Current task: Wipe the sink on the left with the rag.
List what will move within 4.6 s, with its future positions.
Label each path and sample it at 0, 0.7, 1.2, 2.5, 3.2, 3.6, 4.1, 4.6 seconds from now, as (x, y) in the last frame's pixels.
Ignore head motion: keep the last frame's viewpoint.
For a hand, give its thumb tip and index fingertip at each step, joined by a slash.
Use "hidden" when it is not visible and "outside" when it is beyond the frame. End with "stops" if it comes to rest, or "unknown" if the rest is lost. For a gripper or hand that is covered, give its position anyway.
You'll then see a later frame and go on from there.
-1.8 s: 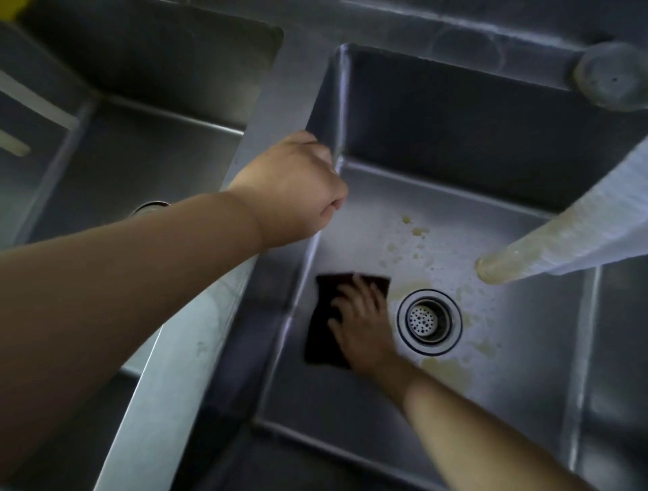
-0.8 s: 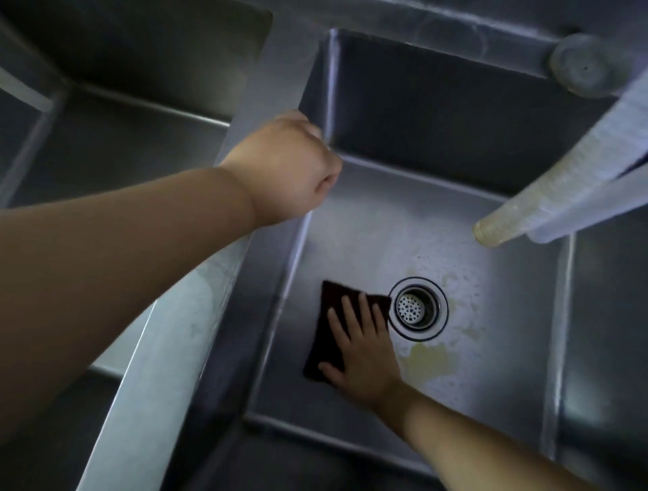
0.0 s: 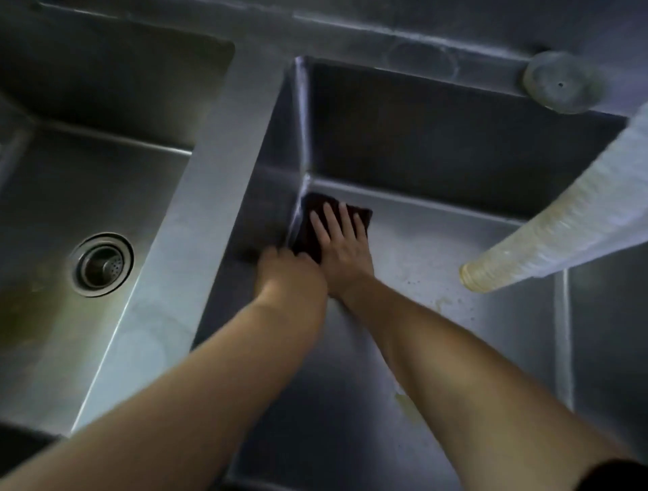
dark brown rag: (332, 228) (429, 234) (519, 295) (494, 337) (363, 340) (455, 308) (426, 422) (368, 293)
left hand: (309, 286)/(307, 271) (315, 334)/(316, 302) (313, 358)/(315, 304) (331, 412)/(324, 379) (319, 417)/(310, 390) (316, 419)/(302, 391) (309, 404)/(296, 391) (311, 401)/(298, 392)
right hand: (302, 251)/(315, 213) (413, 247)/(420, 222) (491, 287)/(531, 274) (469, 354)/(476, 311) (344, 367)/(344, 316) (426, 324)/(440, 282) (398, 459)/(406, 392) (334, 308)/(352, 262)

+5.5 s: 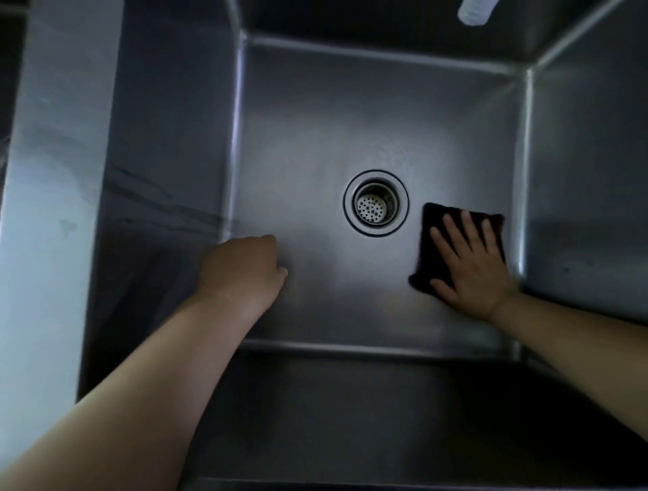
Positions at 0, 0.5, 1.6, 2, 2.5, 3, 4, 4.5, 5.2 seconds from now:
dark brown rag: (458, 250) (339, 297) (441, 190) (435, 102) (496, 140) (486, 288) (403, 221) (396, 207) (398, 205)
left hand: (282, 257)/(269, 248) (296, 241)/(289, 225) (321, 284)/(340, 225) (319, 235)/(330, 191) (314, 252)/(332, 194) (324, 264)/(334, 195) (332, 231)/(361, 199) (326, 239)/(360, 201) (330, 232)/(362, 200)
right hand: (431, 281)/(435, 232) (327, 339)/(301, 298) (412, 218)/(412, 172) (407, 118)/(414, 74) (470, 154)/(490, 114) (459, 275)/(507, 272) (374, 227)/(379, 213) (369, 219)/(359, 206) (371, 226)/(372, 210)

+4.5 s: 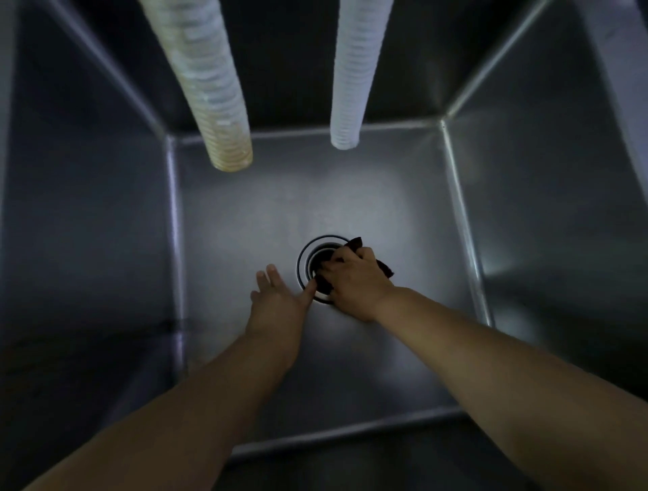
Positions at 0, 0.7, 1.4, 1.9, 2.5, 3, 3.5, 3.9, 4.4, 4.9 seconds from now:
dark brown rag: (350, 268) (353, 264) (352, 264) (354, 261) (357, 260) (406, 273) (275, 251) (392, 225) (313, 329) (249, 181)
left hand: (286, 318)/(313, 270) (288, 310)/(315, 269) (281, 311)/(312, 265) (328, 292)/(296, 250) (280, 318)/(312, 267) (277, 339)/(281, 261) (227, 323)/(210, 289) (223, 317)/(210, 290) (215, 312)/(204, 287) (204, 306)/(196, 287)
right hand: (326, 286)/(315, 273) (329, 292)/(329, 273) (330, 283)/(314, 279) (337, 285)/(325, 280) (355, 267)/(340, 265) (372, 313)/(365, 268) (258, 280)/(238, 249) (364, 241)/(361, 204) (306, 378)/(278, 346) (227, 210)/(211, 176)

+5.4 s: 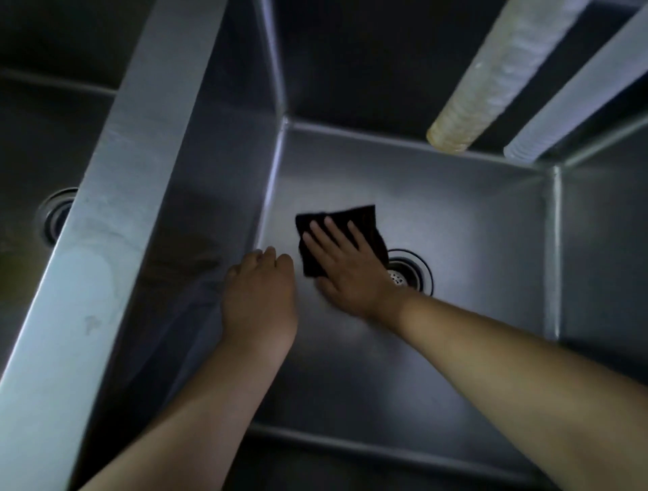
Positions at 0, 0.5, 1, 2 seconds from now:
dark brown rag: (339, 241) (366, 292) (362, 200) (503, 255)
left hand: (277, 277)/(285, 259) (388, 310)/(374, 268) (387, 210)/(373, 172) (542, 288)/(553, 249)
right hand: (318, 281)/(308, 237) (535, 298)/(526, 267) (510, 289)/(504, 277) (614, 250)/(593, 235)

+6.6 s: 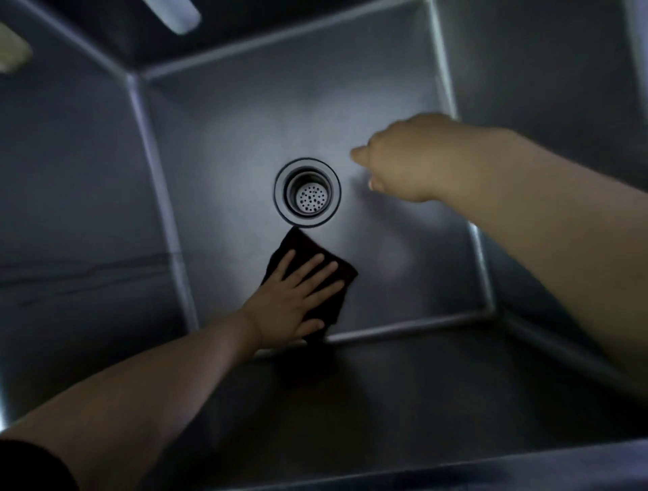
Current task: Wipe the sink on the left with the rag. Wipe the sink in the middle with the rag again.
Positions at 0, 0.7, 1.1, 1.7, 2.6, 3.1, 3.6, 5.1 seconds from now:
dark brown rag: (308, 282) (300, 301) (199, 409) outside outside outside (31, 309) (63, 214)
left hand: (320, 320)/(336, 281) (286, 305)/(288, 284) (155, 422)/(176, 389) outside outside outside outside outside
right hand: (382, 166)/(371, 157) (342, 263)/(326, 237) (229, 400)/(187, 320) unknown

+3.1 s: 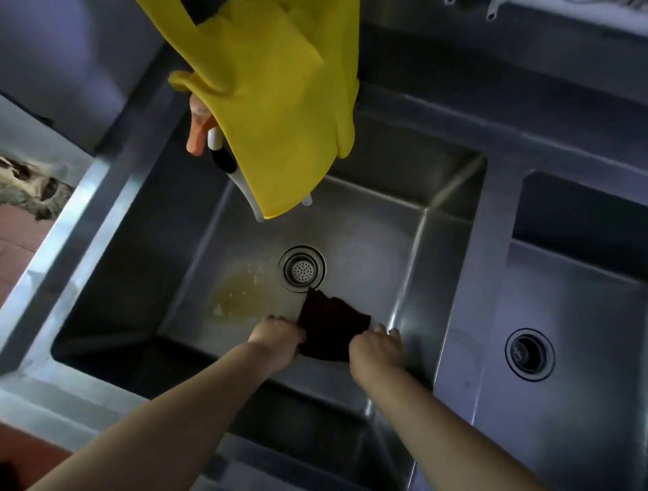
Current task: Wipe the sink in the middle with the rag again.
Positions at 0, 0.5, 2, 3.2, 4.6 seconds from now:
dark brown rag: (331, 327) (327, 326) (370, 273) (352, 223) (272, 203)
left hand: (296, 339)/(305, 334) (262, 316)/(268, 304) (264, 308)/(265, 302) (250, 280)/(252, 267) (244, 280)/(244, 271)
right hand: (362, 356)/(356, 341) (317, 334)/(313, 302) (351, 280)/(371, 256) (337, 231)/(351, 207) (263, 217)/(261, 191)

